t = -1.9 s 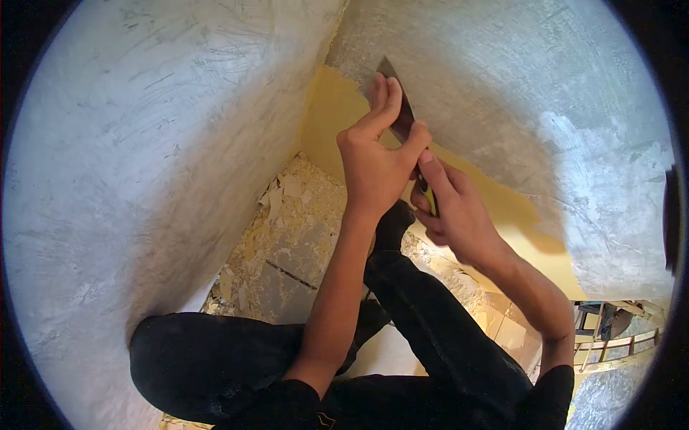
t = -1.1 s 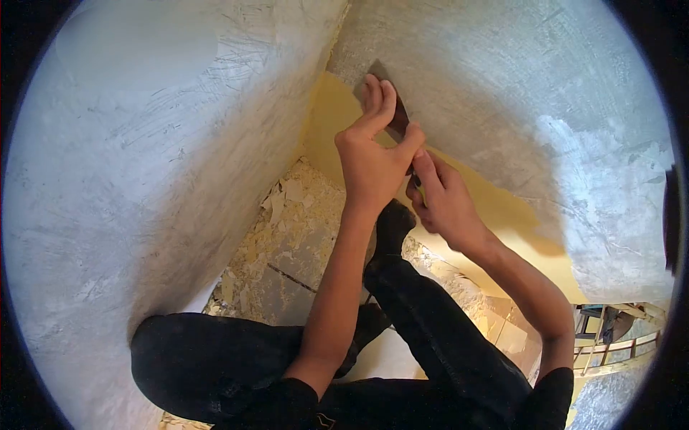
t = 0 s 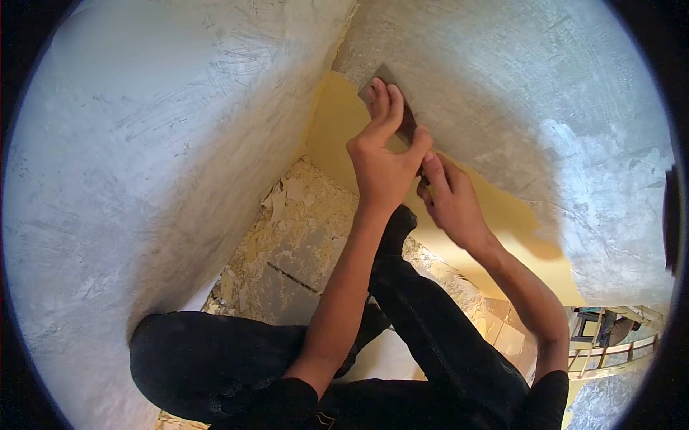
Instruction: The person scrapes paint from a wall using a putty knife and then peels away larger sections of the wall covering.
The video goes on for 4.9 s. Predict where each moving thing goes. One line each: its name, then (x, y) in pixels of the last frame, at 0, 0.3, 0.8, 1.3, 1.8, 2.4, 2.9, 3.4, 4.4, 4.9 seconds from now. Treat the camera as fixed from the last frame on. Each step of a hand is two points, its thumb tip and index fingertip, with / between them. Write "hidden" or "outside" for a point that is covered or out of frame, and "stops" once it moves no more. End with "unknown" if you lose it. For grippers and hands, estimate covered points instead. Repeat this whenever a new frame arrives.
putty knife with black and yellow handle: (410, 138) (409, 139) (404, 139) (396, 138) (387, 132) (394, 136) (386, 134) (388, 134) (392, 155) (396, 119)
left hand: (420, 130)/(395, 87) (424, 130)/(399, 87) (416, 127)/(393, 84) (406, 127)/(382, 86) (398, 119)/(377, 78) (400, 114)/(379, 75) (395, 121)/(375, 79) (397, 115)/(377, 74) (398, 142)/(384, 103) (398, 126)/(378, 94)
right hand: (427, 153)/(415, 173) (425, 156)/(410, 184) (420, 158)/(407, 182) (413, 159)/(403, 181) (404, 149)/(395, 175) (407, 144)/(394, 172) (398, 151)/(389, 173) (402, 146)/(393, 173) (402, 172)/(387, 192) (407, 143)/(401, 154)

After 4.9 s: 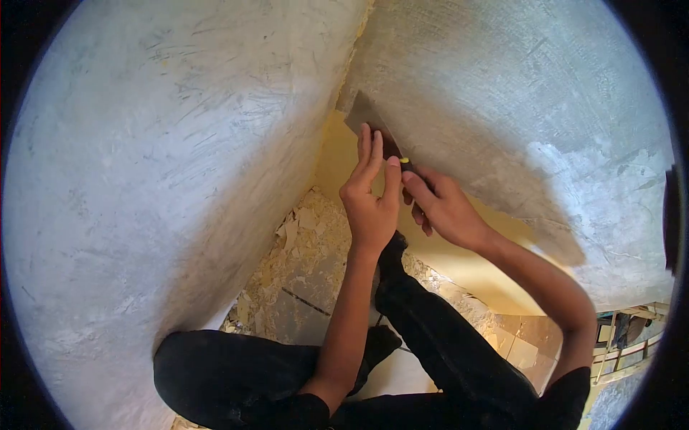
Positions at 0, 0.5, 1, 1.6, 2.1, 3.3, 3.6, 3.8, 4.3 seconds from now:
putty knife with black and yellow handle: (394, 154) (393, 156) (389, 161) (392, 149) (384, 150) (387, 156) (392, 162) (384, 161) (380, 153)
left hand: (396, 161)/(377, 131) (401, 149)/(376, 121) (395, 148)/(372, 122) (395, 147)/(375, 121) (389, 141)/(368, 115) (388, 150)/(371, 127) (389, 146)/(370, 122) (389, 158)/(370, 133) (379, 152)/(361, 129)
right hand: (405, 176)/(401, 184) (407, 176)/(396, 163) (400, 182)/(395, 162) (401, 171)/(397, 150) (391, 176)/(391, 154) (391, 181)/(392, 161) (397, 189)/(395, 172) (391, 186)/(391, 167) (380, 176)/(384, 154)

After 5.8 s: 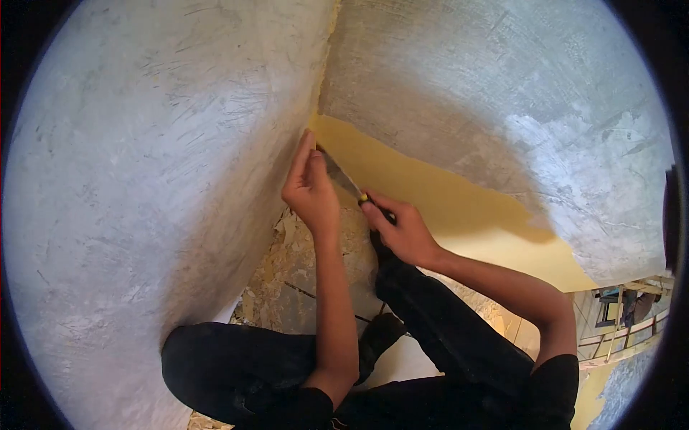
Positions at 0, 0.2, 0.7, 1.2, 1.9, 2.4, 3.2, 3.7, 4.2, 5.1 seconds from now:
putty knife with black and yellow handle: (351, 185) (385, 238) (440, 228) (496, 205) (507, 210) (508, 211) (508, 211) (505, 212) (504, 213) (492, 205)
left hand: (316, 153)/(309, 131) (320, 153)/(316, 133) (356, 156)/(352, 136) (479, 217)/(477, 184) (490, 222)/(486, 182) (500, 236)/(499, 195) stops
right hand: (367, 208)/(365, 190) (404, 257)/(397, 237) (454, 252)/(445, 227) (509, 227)/(503, 207) (521, 230)/(516, 213) (522, 230)/(517, 214) (521, 232)/(517, 216) (516, 233)/(515, 215) (516, 234)/(515, 216) (505, 229)/(504, 211)

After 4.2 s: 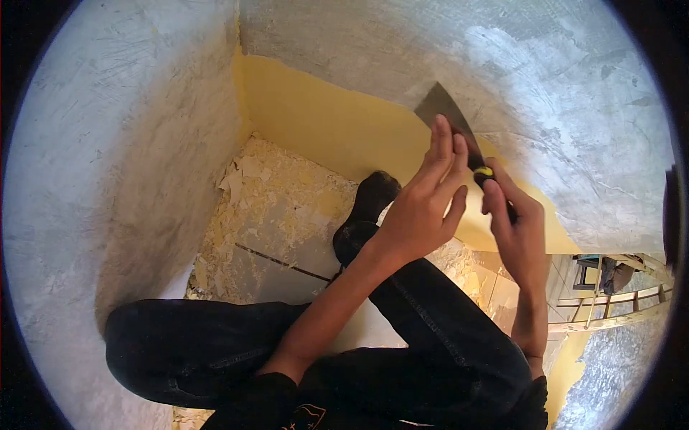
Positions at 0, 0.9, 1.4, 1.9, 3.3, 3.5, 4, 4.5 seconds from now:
putty knife with black and yellow handle: (473, 156) (457, 147) (459, 147) (463, 151) (461, 144) (458, 144) (434, 135) (430, 131)
right hand: (489, 184)/(488, 161) (475, 176)/(473, 154) (475, 180)/(474, 158) (477, 182)/(476, 158) (472, 167)/(472, 146) (468, 173)/(468, 150) (450, 165)/(449, 138) (450, 164)/(450, 137)

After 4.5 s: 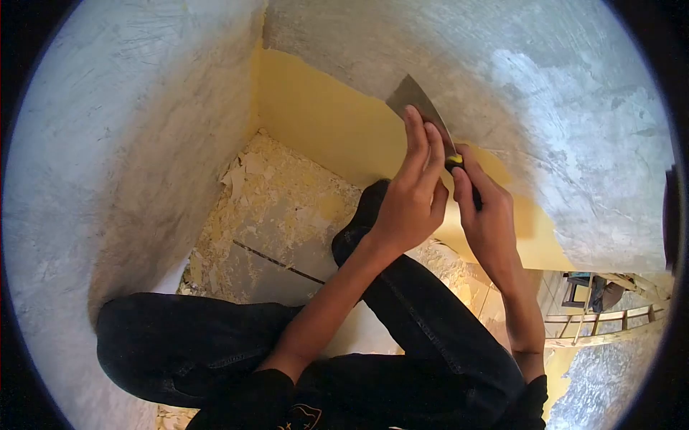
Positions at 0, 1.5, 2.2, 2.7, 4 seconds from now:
putty knife with black and yellow handle: (446, 144) (444, 144) (440, 141) (444, 143) (492, 184)
left hand: (436, 174)/(437, 120) (435, 179)/(434, 123) (426, 171)/(425, 115) (425, 174)/(428, 118) (468, 204)/(484, 153)
right hand: (462, 177)/(464, 152) (455, 178)/(458, 145) (449, 167)/(452, 137) (453, 171)/(454, 144) (501, 222)/(497, 190)

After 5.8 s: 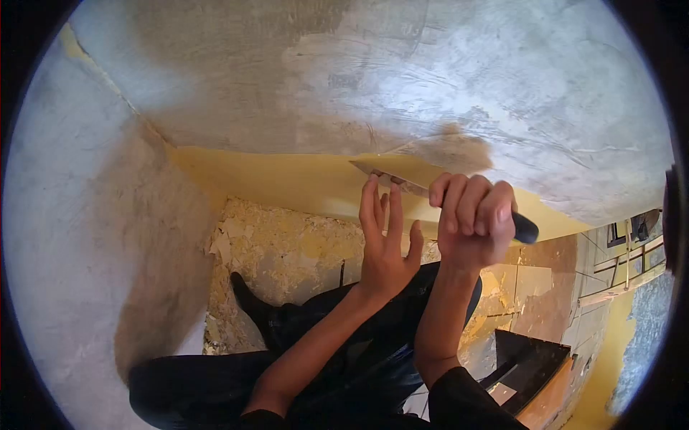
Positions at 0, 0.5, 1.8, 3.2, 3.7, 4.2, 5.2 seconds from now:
putty knife with black and yellow handle: (436, 196) (436, 181) (461, 215) (446, 211) (450, 222) (437, 224) (424, 219)
left hand: (417, 223)/(396, 182) (439, 232)/(405, 179) (436, 234)/(430, 187) (427, 232)/(419, 184) (428, 232)/(423, 188) (429, 236)/(413, 193) (420, 233)/(397, 190)
right hand: (504, 205)/(484, 222) (509, 158)/(498, 193) (545, 249)/(511, 270) (509, 235)/(490, 259) (504, 259)/(486, 281) (474, 264)/(456, 278) (447, 253)/(437, 257)

